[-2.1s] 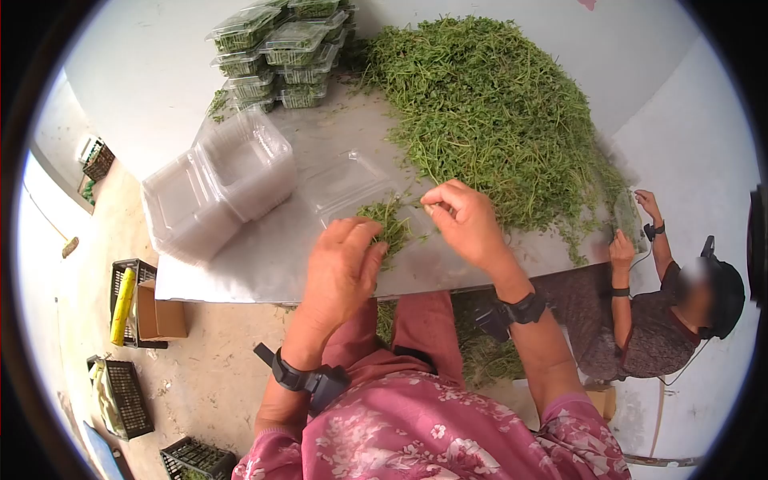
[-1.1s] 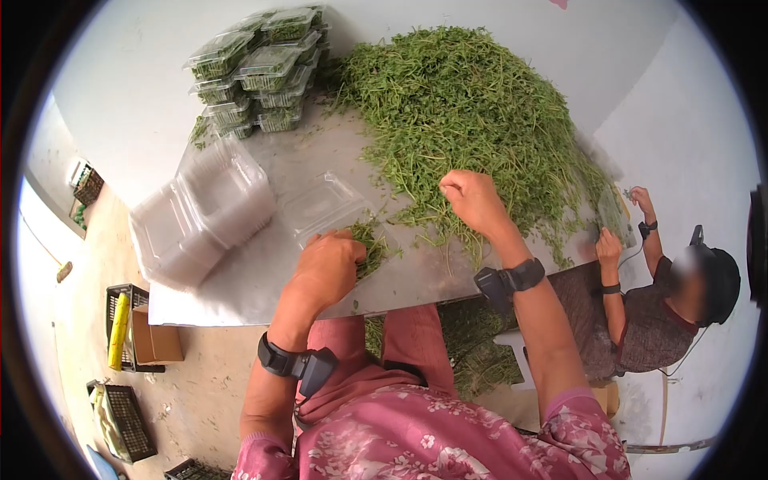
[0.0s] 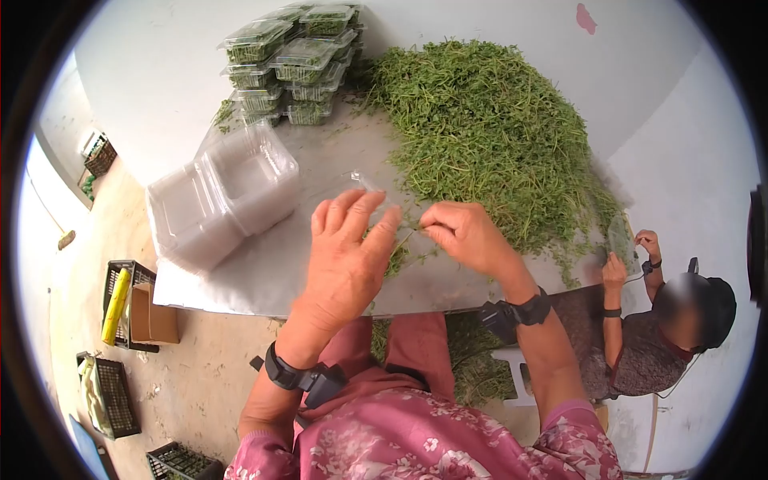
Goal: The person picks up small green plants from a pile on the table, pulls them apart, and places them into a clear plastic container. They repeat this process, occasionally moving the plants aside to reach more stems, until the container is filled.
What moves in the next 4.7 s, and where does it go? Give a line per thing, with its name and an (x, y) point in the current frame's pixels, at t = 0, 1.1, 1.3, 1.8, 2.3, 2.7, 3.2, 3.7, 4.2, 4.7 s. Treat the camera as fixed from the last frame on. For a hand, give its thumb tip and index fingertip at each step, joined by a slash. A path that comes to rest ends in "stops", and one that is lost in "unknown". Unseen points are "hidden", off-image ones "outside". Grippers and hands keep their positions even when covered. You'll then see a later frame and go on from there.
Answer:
green plant sprig: hidden hidden hidden (538, 228) (442, 219) (379, 238) hidden hidden hidden hidden
green plant sprig: hidden hidden hidden hidden hidden hidden hidden hidden (492, 263) (503, 248)
left hand: (382, 240)/(393, 219) (381, 258)/(381, 240) (393, 284)/(381, 264) (393, 288)/(382, 268) (341, 253)/(340, 235) (316, 267)/(315, 253) (347, 263)/(349, 260) (366, 262)/(366, 260) (394, 291)/(396, 270) (385, 285)/(390, 262)
right hand: (425, 230)/(427, 225) (525, 251)/(526, 251) (537, 223)/(538, 228) (536, 221)/(536, 228) (453, 215)/(453, 208) (391, 246)/(387, 234) (376, 255)/(372, 255) (504, 233)/(507, 237) (490, 256)/(499, 260) (503, 237)/(505, 240)

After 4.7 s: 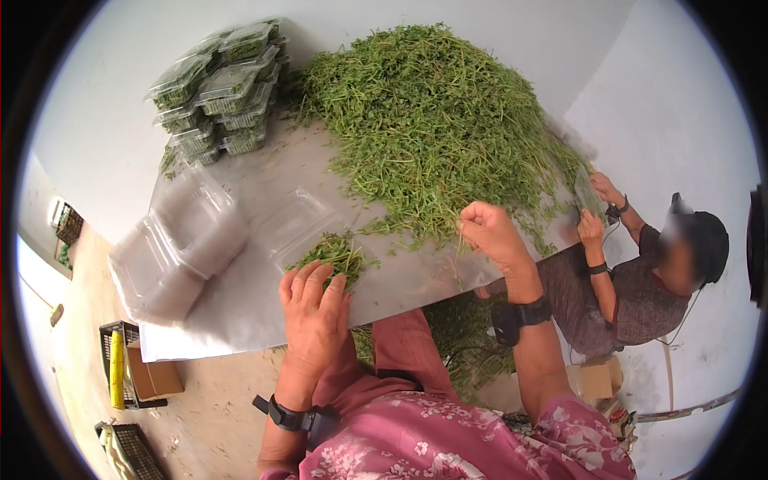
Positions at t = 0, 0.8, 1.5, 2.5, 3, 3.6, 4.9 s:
green plant sprig: (460, 234) (339, 244) hidden hidden hidden hidden hidden
green plant sprig: hidden hidden (425, 222) (366, 224) (373, 227) (362, 228) hidden
left hand: (343, 300)/(341, 276) (314, 299)/(301, 276) (333, 285)/(334, 273) (315, 272)/(318, 252) (355, 301)/(348, 273) (341, 286)/(336, 261) (351, 283)/(340, 275)
right hand: (456, 223)/(460, 225) (356, 240)/(346, 234) (429, 222)/(432, 219) (381, 225)/(381, 217) (395, 233)/(392, 231) (381, 228)/(377, 222) (456, 197)/(457, 182)

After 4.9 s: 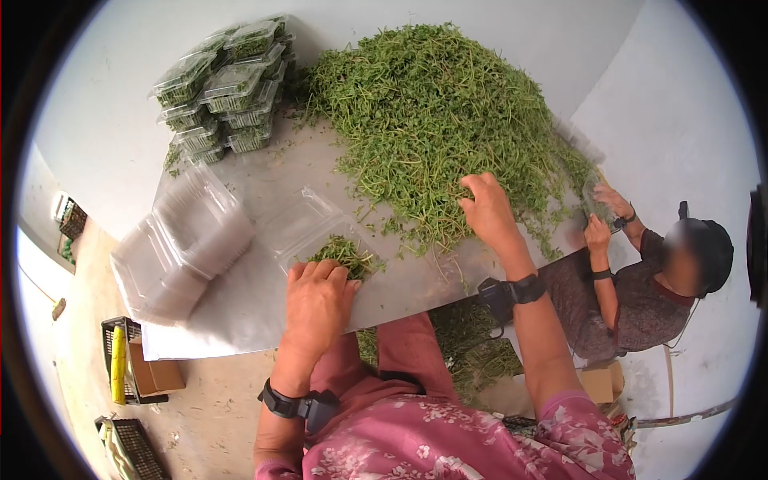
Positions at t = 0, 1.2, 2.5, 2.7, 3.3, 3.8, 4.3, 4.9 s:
small bunch of green stems: (466, 190) (460, 169) (350, 234) (360, 231) (385, 218) (370, 229) (347, 229) (352, 247)
left hand: (357, 286)/(345, 278) (344, 294)/(338, 275) (321, 281)/(316, 280) (319, 285)/(314, 287) (316, 264)/(307, 245) (348, 275)/(346, 279) (284, 262)/(284, 261) (336, 278)/(332, 258)
right hand: (463, 200)/(465, 185) (460, 165)/(455, 167) (356, 229)/(353, 226) (366, 217)/(366, 221) (385, 212)/(383, 213) (365, 230)/(361, 230) (353, 231)/(350, 220) (375, 237)/(367, 230)

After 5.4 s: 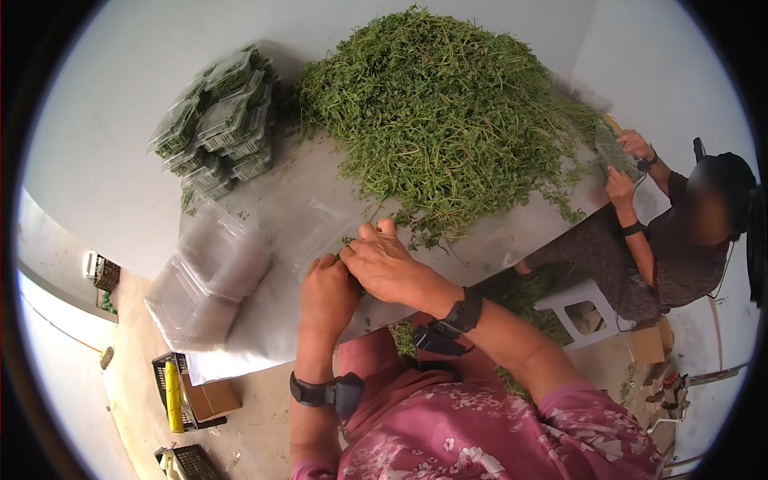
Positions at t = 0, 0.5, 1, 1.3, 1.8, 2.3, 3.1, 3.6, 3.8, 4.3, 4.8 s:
leafy green sprig: hidden hidden hidden hidden (442, 158) (344, 226) (360, 196) (361, 197) (343, 240) (356, 238) hidden
left hand: (352, 276)/(347, 274) (358, 278)/(346, 276) (377, 286)/(355, 263) (384, 294)/(357, 264) (377, 291)/(352, 260) (357, 253)/(352, 236) (338, 269)/(337, 278) (326, 282)/(322, 257) (284, 275)/(277, 257) (358, 284)/(349, 262) (361, 283)/(354, 269)
right hand: (360, 263)/(356, 261) (425, 213)/(419, 206) (478, 195)/(457, 188) (468, 177)/(464, 169) (441, 169)/(447, 163) (337, 226)/(343, 226) (360, 200)/(366, 204) (365, 211)/(374, 203) (362, 240)/(351, 228) (379, 226)/(369, 216) (369, 242)/(367, 244)

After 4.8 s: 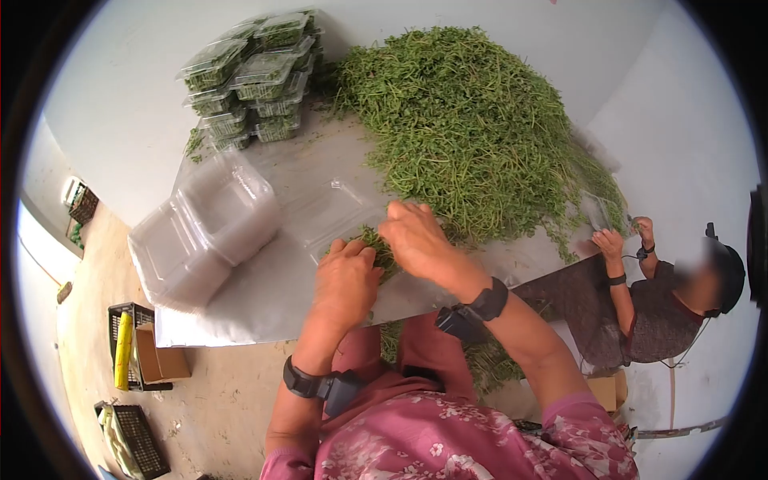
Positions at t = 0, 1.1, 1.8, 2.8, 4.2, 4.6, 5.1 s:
long-stemmed green sprig: hidden (458, 192) (478, 167) (388, 220) (346, 222) (366, 227) (373, 241)
left hand: (376, 274)/(371, 259) (375, 272)/(369, 260) (374, 261)/(371, 235) (363, 236)/(371, 232) (337, 225)/(339, 216) (320, 221)/(325, 216) (369, 244)/(371, 239)
right hand: (392, 235)/(388, 237) (451, 192)/(466, 197) (480, 164)/(477, 164) (426, 195)/(411, 194) (370, 250)/(365, 233) (416, 204)/(405, 206) (382, 227)/(376, 220)

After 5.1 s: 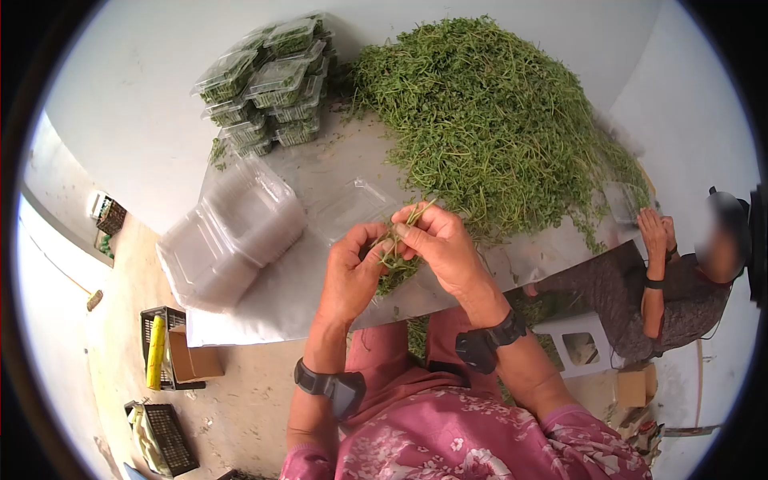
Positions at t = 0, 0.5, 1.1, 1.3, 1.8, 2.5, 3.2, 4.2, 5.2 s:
long-stemmed green sprig: (394, 238) (400, 231) (395, 232) (405, 229) (430, 209) hidden hidden hidden hidden
left hand: (389, 241)/(391, 236) (381, 247)/(381, 239) (371, 236)/(369, 233) (381, 240)/(382, 237) (377, 261)/(382, 240) (368, 268)/(374, 253) (428, 299)/(404, 270) (409, 288)/(402, 269) (412, 289)/(401, 268)
right hand: (401, 223)/(395, 217) (425, 223)/(426, 203) (427, 234)/(420, 225) (437, 205)/(430, 200) (451, 220)/(448, 211) (431, 243)/(427, 230) (501, 250)/(502, 244) (495, 248)/(497, 244) (510, 248)/(505, 241)

